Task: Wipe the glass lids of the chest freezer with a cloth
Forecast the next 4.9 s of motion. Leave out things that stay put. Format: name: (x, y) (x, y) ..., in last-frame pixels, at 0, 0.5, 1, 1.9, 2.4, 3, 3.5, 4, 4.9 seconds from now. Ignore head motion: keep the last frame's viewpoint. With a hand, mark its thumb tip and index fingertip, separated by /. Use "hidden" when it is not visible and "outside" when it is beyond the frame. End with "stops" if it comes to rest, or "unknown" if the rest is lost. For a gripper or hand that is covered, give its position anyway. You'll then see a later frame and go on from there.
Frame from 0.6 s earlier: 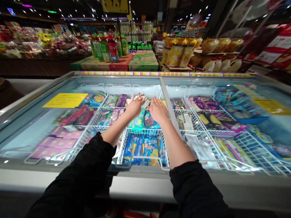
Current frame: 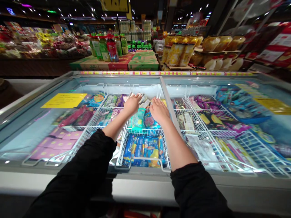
white wiping cloth: (132, 98) (137, 95) (141, 95) (138, 91) (140, 93) (142, 92) (137, 91) (138, 87) (140, 91)
left hand: (137, 102)/(142, 96) (140, 98)/(146, 93) (144, 98)/(151, 95) (142, 94)/(147, 89) (143, 97)/(150, 92) (146, 94)/(150, 90) (142, 92)/(146, 89) (142, 90)/(147, 87) (144, 93)/(147, 88)
right hand: (152, 105)/(152, 99) (152, 105)/(153, 99) (152, 96)/(151, 91) stops

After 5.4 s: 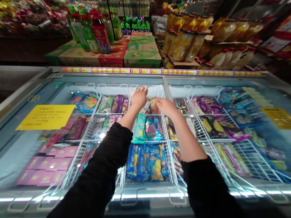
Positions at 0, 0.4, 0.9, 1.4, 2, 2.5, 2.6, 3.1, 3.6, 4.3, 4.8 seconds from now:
white wiping cloth: (138, 93) (136, 98) (132, 89) (141, 92) (138, 93) (138, 87) (136, 88) (140, 88) (136, 89) (137, 84) (142, 82)
left hand: (144, 94)/(147, 89) (141, 100)/(146, 93) (138, 92)/(141, 86) (147, 94)/(151, 90) (144, 96)/(149, 90) (142, 89)/(147, 84) (140, 91)/(145, 85) (145, 91)/(151, 86) (141, 92)/(145, 86) (142, 88)/(146, 83) (145, 85)/(150, 80)
right hand: (156, 101)/(153, 99) (154, 96)/(153, 91) (155, 96)/(154, 90) (155, 96)/(153, 90) (155, 96)/(153, 90) (155, 96)/(153, 90) (155, 96)/(153, 90) (155, 96)/(153, 90) (155, 96)/(153, 90) (155, 96)/(155, 88) (153, 92)/(154, 87)

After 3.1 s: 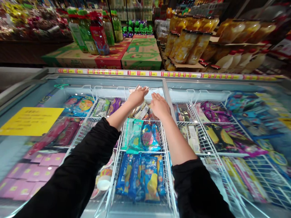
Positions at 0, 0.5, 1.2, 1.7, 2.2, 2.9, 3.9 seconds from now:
white wiping cloth: (137, 91) (132, 92) (134, 88) (140, 85) (136, 89) (132, 85) (136, 85)
left hand: (142, 95)/(150, 90) (137, 95)/(142, 89) (140, 91)/(145, 86) (143, 88)/(149, 83) (141, 93)/(146, 87) (137, 89)/(141, 83) (141, 88)/(147, 83)
right hand: (153, 101)/(151, 94) (152, 100)/(152, 94) (153, 100)/(154, 92) (151, 96)/(152, 90) stops

